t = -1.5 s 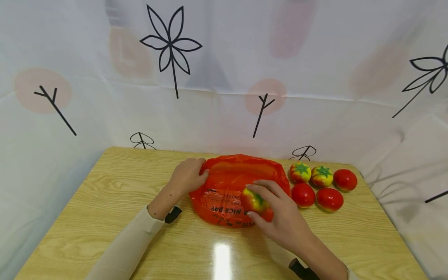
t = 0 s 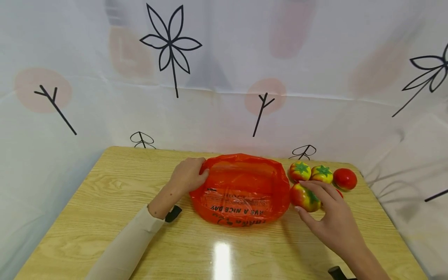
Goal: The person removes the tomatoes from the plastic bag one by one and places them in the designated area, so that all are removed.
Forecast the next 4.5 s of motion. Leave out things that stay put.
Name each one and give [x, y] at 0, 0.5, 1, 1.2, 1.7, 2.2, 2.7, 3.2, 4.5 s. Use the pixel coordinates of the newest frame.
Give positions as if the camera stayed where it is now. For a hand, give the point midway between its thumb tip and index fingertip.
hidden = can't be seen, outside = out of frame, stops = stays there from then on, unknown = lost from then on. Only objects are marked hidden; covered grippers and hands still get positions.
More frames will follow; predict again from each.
yellow-red tomato with green stem: [306, 197] [325, 198] [344, 198] [348, 197] [358, 193] [361, 196] [356, 199] stops
right hand: [305, 198] [324, 199] [345, 197] [348, 196] [360, 191] [365, 193] [360, 197] stops

